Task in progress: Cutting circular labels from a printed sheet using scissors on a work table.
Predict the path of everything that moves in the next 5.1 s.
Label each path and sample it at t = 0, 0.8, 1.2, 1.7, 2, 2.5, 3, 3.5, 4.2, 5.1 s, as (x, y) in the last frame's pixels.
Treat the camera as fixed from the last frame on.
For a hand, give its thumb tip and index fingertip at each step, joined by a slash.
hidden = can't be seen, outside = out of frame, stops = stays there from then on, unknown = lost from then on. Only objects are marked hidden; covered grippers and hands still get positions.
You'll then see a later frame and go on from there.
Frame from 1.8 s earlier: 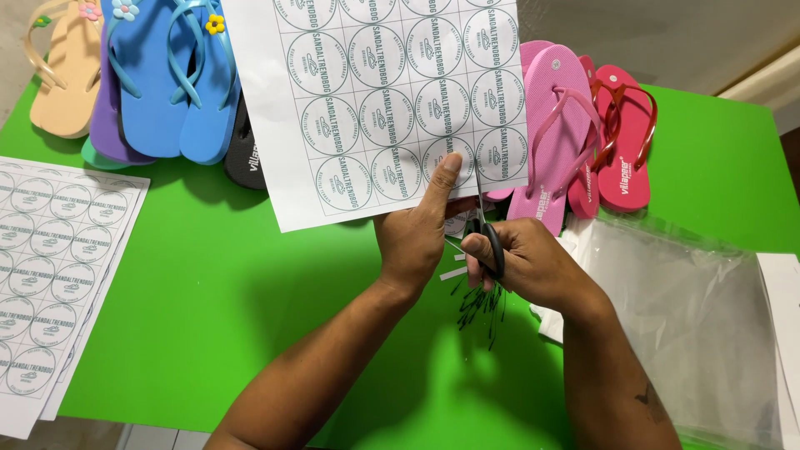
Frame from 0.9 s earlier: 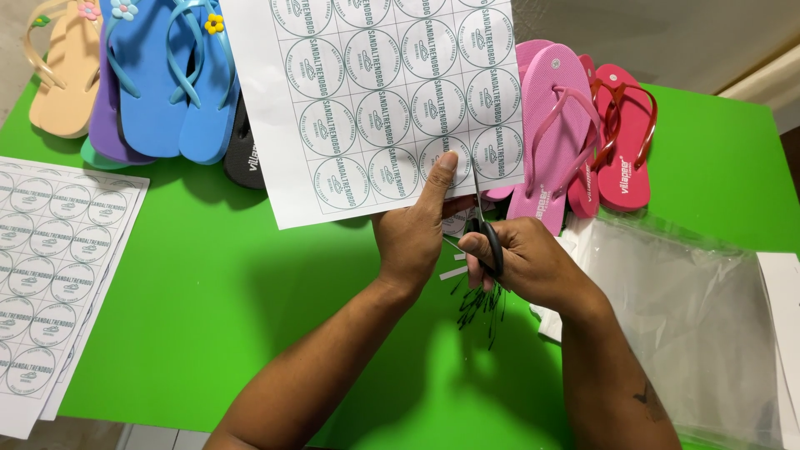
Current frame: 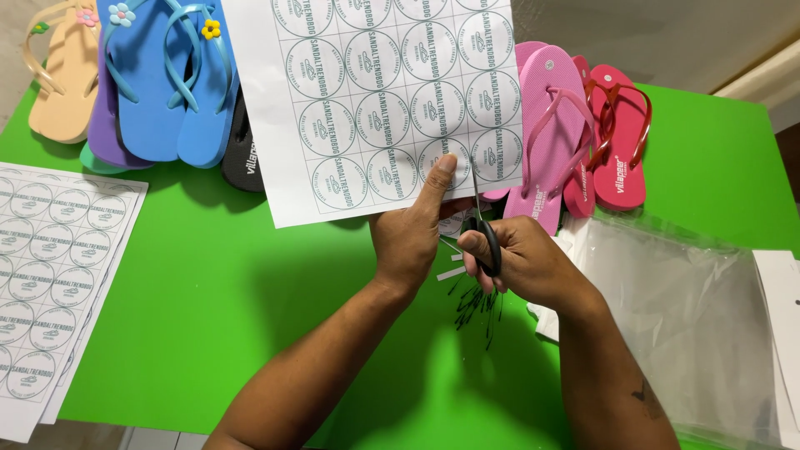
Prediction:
printed sheet of circular labels: (380, 89) (390, 91) (391, 92) (390, 93) (388, 93) (389, 92) (396, 95) (395, 96) (395, 97) (401, 100)
left hand: (457, 164)/(434, 148) (454, 171)/(435, 154) (462, 164)/(442, 149) (466, 163)/(446, 147) (468, 163)/(445, 147) (458, 162)/(427, 138) (466, 177)/(442, 152) (466, 177)/(441, 153) (465, 173)/(441, 151) (466, 190)/(442, 159)
right hand: (457, 235)/(469, 276) (465, 232)/(476, 273) (464, 233)/(475, 274) (464, 233)/(475, 273) (463, 233)/(475, 274) (464, 234)/(474, 273) (470, 224)/(479, 271) (469, 224)/(479, 270) (468, 228)/(480, 269) (468, 219)/(478, 268)

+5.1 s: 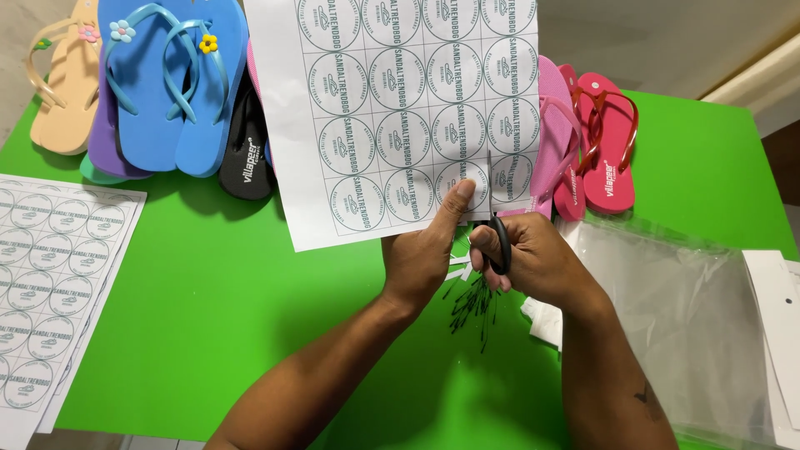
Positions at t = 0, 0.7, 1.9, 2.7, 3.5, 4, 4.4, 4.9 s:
printed sheet of circular labels: (401, 110) (401, 109) (396, 112) (405, 118) (405, 118) (416, 120) stops
black-handled scissors: (494, 220) (495, 219) (491, 218) (501, 219) (499, 218) (507, 215) stops
left hand: (467, 197)/(442, 167) (469, 190)/(445, 159) (454, 184)/(418, 156) (465, 203)/(446, 176) (462, 203)/(445, 177) (470, 211)/(455, 181) stops
right hand: (468, 226)/(479, 273) (469, 227)/(482, 274) (468, 230)/(478, 271) (475, 223)/(488, 271) (474, 225)/(484, 271) (481, 220)/(490, 266) stops

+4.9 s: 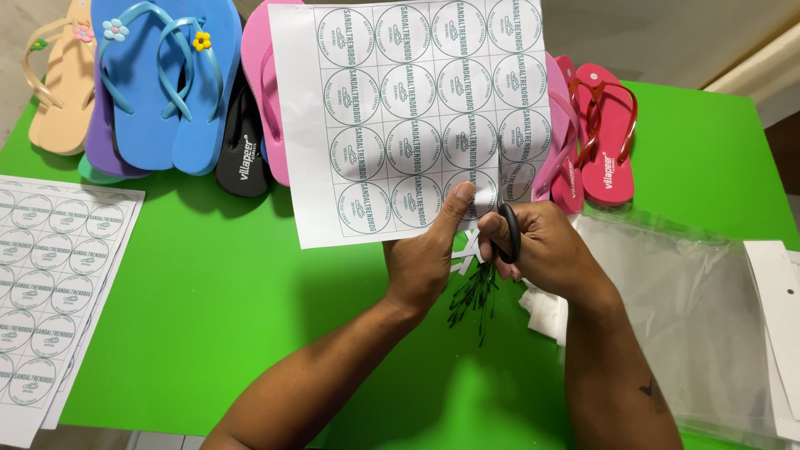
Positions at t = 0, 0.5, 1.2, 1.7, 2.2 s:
left hand: (465, 205)/(444, 176) (463, 206)/(445, 180) (474, 210)/(456, 179) (474, 213)/(464, 180) (476, 199)/(474, 191)

